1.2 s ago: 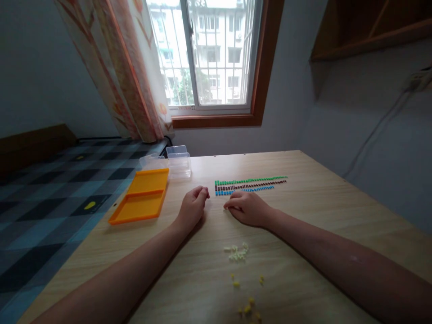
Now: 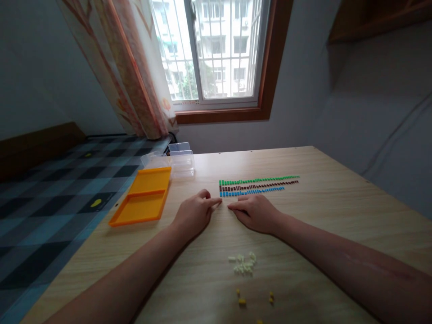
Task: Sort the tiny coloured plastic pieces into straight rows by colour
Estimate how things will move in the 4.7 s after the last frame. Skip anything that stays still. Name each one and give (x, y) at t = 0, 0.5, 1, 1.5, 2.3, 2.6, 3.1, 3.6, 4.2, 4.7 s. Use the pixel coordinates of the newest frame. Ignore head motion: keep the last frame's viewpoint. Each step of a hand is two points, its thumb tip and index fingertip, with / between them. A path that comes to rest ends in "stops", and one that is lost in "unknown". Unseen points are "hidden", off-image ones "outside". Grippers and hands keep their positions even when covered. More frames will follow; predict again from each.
pale yellow plastic piece: (231, 258) (232, 258) (231, 218) (230, 208) (224, 203) stops
right hand: (235, 211)/(231, 213) (249, 245)/(234, 260) (236, 218)/(230, 220) (238, 209)/(230, 210) (232, 206)/(224, 203) (231, 207)/(224, 202) (232, 205)/(224, 201) (234, 200)/(226, 197) (232, 206)/(225, 201) (232, 205)/(226, 201)

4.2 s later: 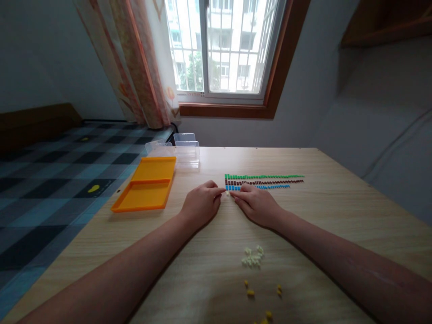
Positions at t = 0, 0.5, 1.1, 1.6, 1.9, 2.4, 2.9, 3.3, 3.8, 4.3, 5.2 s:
left hand: (219, 195)/(226, 192) (220, 197)/(226, 196) (238, 233)/(239, 234) (243, 252)/(249, 252) (236, 233)/(243, 236) (239, 223)/(243, 226) (240, 225)/(243, 224) (238, 227)/(244, 231) (245, 247)/(252, 248) (244, 220)/(243, 227) (235, 244)/(255, 252)
right hand: (236, 200)/(229, 195) (237, 199)/(230, 195) (245, 221)/(248, 223) (258, 240)/(256, 237) (261, 245)/(258, 240) (261, 248)/(259, 242) (266, 250)/(265, 246) (258, 233)/(258, 231) (266, 240)/(262, 242) (267, 232)/(264, 233) (258, 238)/(269, 233)

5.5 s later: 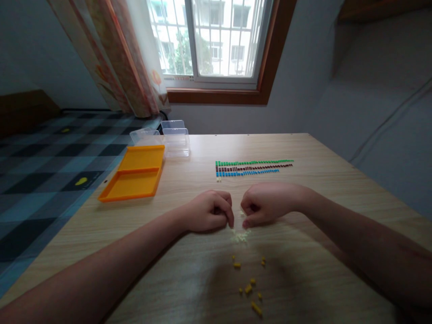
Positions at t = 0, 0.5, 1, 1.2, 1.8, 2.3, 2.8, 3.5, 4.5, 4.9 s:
pale yellow plastic piece: hidden hidden hidden hidden hidden (241, 233) (242, 233) (237, 194) (228, 194) (230, 195)
pale yellow plastic piece: (233, 229) (231, 219) stops
left hand: (224, 221)/(235, 230) (222, 213)/(230, 221) (220, 208)/(227, 212) (220, 205)/(226, 210) (220, 205)/(225, 210) (220, 204)/(226, 208) (220, 203)/(226, 209) (218, 201)/(224, 205) (207, 185)/(212, 187) (208, 185)/(213, 188)
right hand: (246, 226)/(259, 217) (247, 230)/(258, 224) (246, 220)/(249, 220) (247, 219)/(238, 226) (255, 231)/(246, 238) (253, 227)/(244, 234) (252, 227)/(246, 235) (244, 193)/(245, 199) (239, 189)/(236, 192) (233, 194)/(234, 195)

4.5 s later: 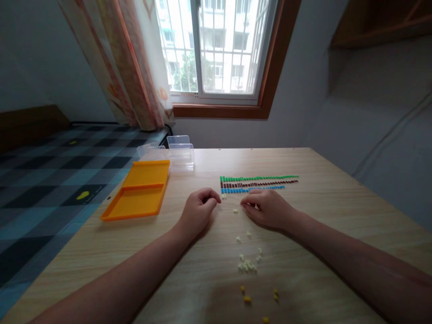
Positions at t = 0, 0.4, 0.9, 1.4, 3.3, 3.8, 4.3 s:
pale yellow plastic piece: (235, 212) (237, 212) (236, 202) (231, 201) (228, 197) stops
pale yellow plastic piece: (238, 238) (238, 238) (238, 238) (238, 238) (241, 239) (241, 236) (238, 226)
left hand: (213, 203)/(219, 205) (214, 203)/(220, 206) (215, 203)/(221, 206) (216, 203)/(222, 206) (235, 238)/(244, 238) (234, 237)/(241, 238) (236, 225)/(232, 226)
right hand: (246, 207)/(243, 210) (240, 212)/(241, 213) (240, 202)/(238, 202) (237, 207)/(233, 209) unknown

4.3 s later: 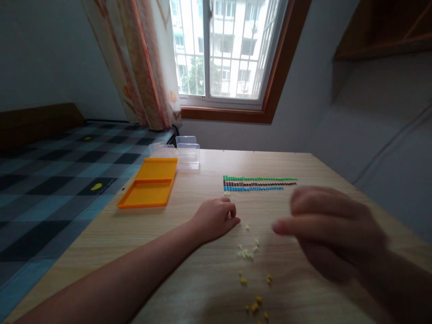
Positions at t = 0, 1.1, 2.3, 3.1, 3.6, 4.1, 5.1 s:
pale yellow plastic piece: (238, 221) (236, 201) (232, 195) stops
left hand: (236, 220)/(233, 220) (214, 182)/(213, 201) stops
right hand: (279, 214)/(260, 218) (239, 201)/(237, 202) (237, 198)/(232, 197) (237, 198)/(232, 197) (237, 198)/(232, 198) (237, 199)/(232, 198) (248, 229)/(247, 229)

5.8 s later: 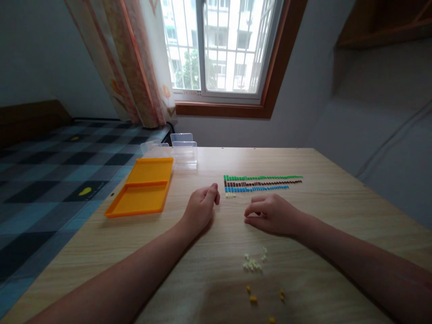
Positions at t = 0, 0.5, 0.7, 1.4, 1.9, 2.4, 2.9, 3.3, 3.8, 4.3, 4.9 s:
pale yellow plastic piece: (246, 218) (244, 212) (243, 210) (237, 196) stops
pale yellow plastic piece: hidden hidden hidden hidden (246, 256) (248, 256) (245, 228) (242, 196) stops
right hand: (248, 219)/(248, 219) (251, 213)/(246, 216) (250, 213)/(244, 216) (242, 199)/(237, 199) (243, 197)/(237, 197) (254, 252)/(247, 258) (250, 227)/(247, 231) (245, 196)/(244, 198) stops

